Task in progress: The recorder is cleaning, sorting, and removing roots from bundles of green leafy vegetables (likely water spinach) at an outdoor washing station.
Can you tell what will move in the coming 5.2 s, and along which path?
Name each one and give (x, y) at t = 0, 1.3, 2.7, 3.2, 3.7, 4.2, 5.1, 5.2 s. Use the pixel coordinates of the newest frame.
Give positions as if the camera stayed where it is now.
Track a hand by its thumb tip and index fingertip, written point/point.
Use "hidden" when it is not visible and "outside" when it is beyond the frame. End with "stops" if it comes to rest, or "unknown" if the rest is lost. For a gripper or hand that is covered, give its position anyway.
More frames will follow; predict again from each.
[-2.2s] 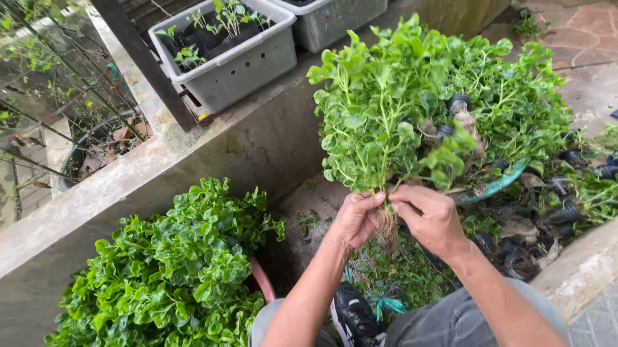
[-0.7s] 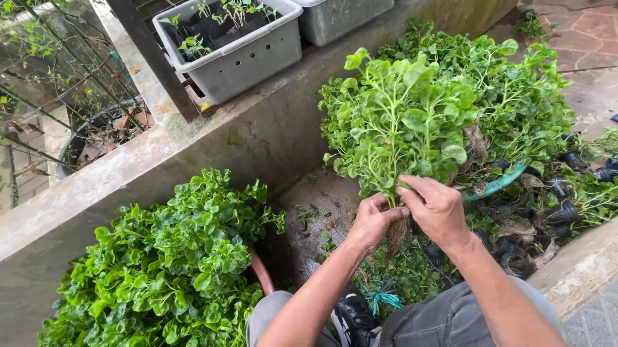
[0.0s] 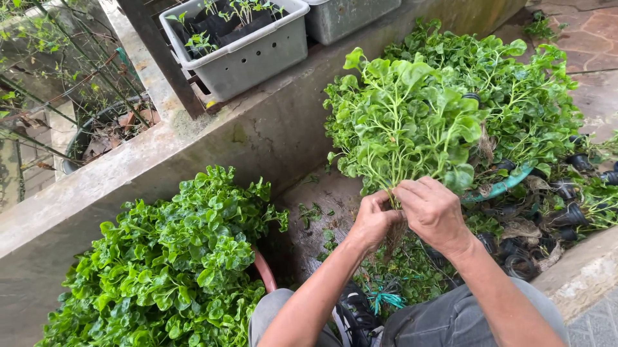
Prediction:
leafy green bunch with bare roots: (406, 133) (402, 135) (407, 135) (419, 136) (431, 135) (428, 134) (414, 128) (406, 129)
left hand: (405, 214)/(408, 193) (402, 195)/(402, 185) (404, 204)/(400, 200) (404, 208)/(400, 201) (410, 209)/(405, 204) (406, 207)/(406, 199) (390, 192)/(401, 184) (383, 187)/(399, 187)
right hand: (403, 195)/(398, 188) (418, 192)/(419, 183) (408, 198)/(408, 189) (408, 198)/(406, 190) (413, 194)/(416, 185) (411, 195)/(414, 187) (409, 197)/(406, 188) (406, 196)/(404, 185)

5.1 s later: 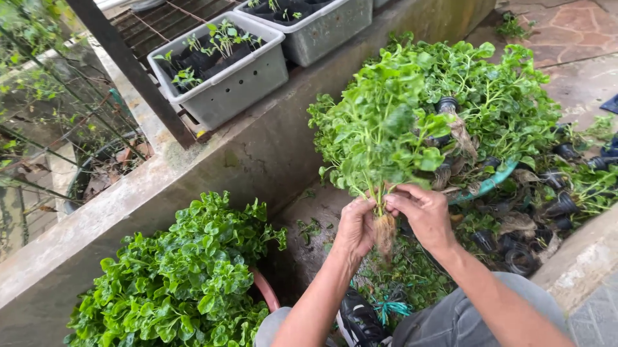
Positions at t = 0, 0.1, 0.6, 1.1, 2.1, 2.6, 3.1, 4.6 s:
leafy green bunch with bare roots: (386, 133) (379, 135) (375, 145) (396, 150) (389, 145) (374, 141) (384, 138) (382, 134)
left hand: (373, 197)/(383, 188) (366, 193)/(381, 191) (375, 197)/(377, 200) (394, 206)/(396, 202) (384, 202)/(389, 199) (373, 197)/(378, 198) stops
right hand: (391, 200)/(387, 191) (388, 199)/(385, 189) (386, 206)/(391, 213) (393, 195)/(400, 182) (394, 191)/(396, 181) (396, 208)/(403, 202) (406, 189)/(411, 176) (388, 202)/(387, 193)

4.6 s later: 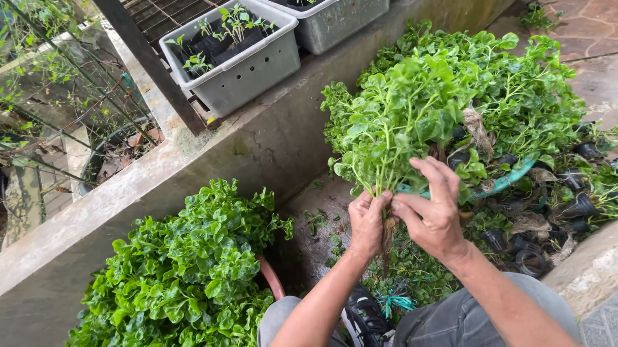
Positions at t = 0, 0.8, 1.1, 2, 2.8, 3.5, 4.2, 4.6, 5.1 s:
leafy green bunch with bare roots: (398, 130) (403, 125) (406, 130) (359, 129) (448, 135) (417, 124) (327, 134) (354, 132) (428, 132)
left hand: (386, 194)/(393, 192) (383, 193)/(390, 192) (386, 199)/(394, 197) (361, 186)/(367, 185) (424, 235)/(424, 208) (403, 207)/(408, 201) (368, 180)/(372, 189) (389, 190)/(390, 192) (406, 215)/(411, 208)
right hand: (402, 199)/(401, 190) (403, 193)/(407, 183) (408, 194)/(407, 182) (399, 221)/(403, 220) (416, 212)/(418, 205) (420, 188)/(418, 180) (416, 190)/(419, 184) (397, 204)/(397, 195) (422, 190)/(425, 175)

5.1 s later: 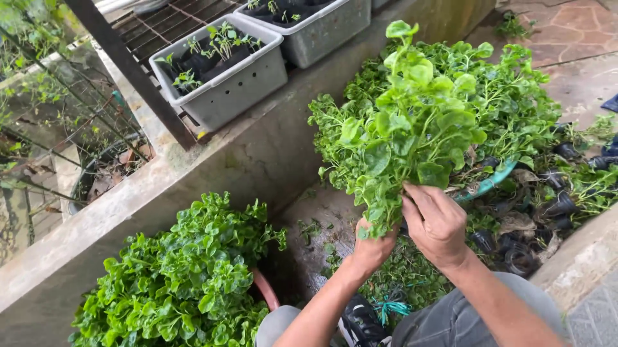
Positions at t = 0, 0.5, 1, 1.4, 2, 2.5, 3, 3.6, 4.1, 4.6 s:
leafy green bunch with bare roots: (410, 140) (398, 140) (410, 141) (389, 141) (296, 158) (299, 177) (291, 134) (255, 136) (265, 164) (269, 168)
leafy plant in black net pot with long roots: (445, 104) (445, 104) (445, 104) (445, 104) (445, 104) (445, 104) (445, 104) (445, 104) (437, 107) (425, 45)
left hand: (395, 222)/(399, 215) (382, 224)/(388, 208) (390, 227)/(392, 225) (381, 217)/(386, 215) (333, 183)/(345, 176) (313, 183)/(322, 185) (322, 175)/(325, 171) (303, 188)/(309, 190) (298, 195)/(301, 198) (310, 197)/(310, 198)
right hand: (406, 197)/(408, 182) (437, 184)/(436, 184) (404, 200)/(409, 195) (425, 187)/(429, 187) (367, 231)/(367, 227) (357, 245)/(356, 256) (477, 220)/(472, 210) (409, 169)/(411, 165) (397, 123)/(412, 120) (436, 68)/(442, 61)

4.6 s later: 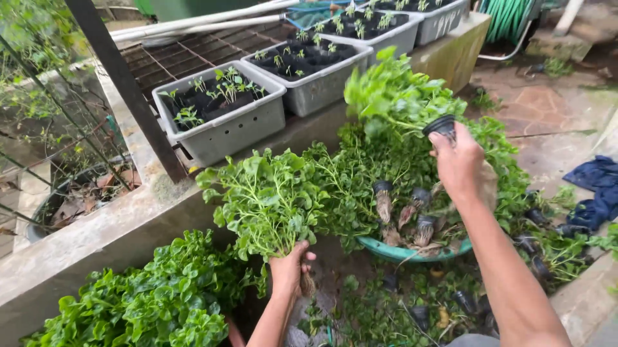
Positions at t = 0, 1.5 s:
leafy plant in black net pot with long roots: (425, 114) (341, 203)
leafy plant in black net pot: (421, 197) (482, 185)
left hand: (306, 241)/(306, 242) (350, 235)/(348, 229)
right hand: (434, 134)/(438, 129) (422, 228)/(468, 224)

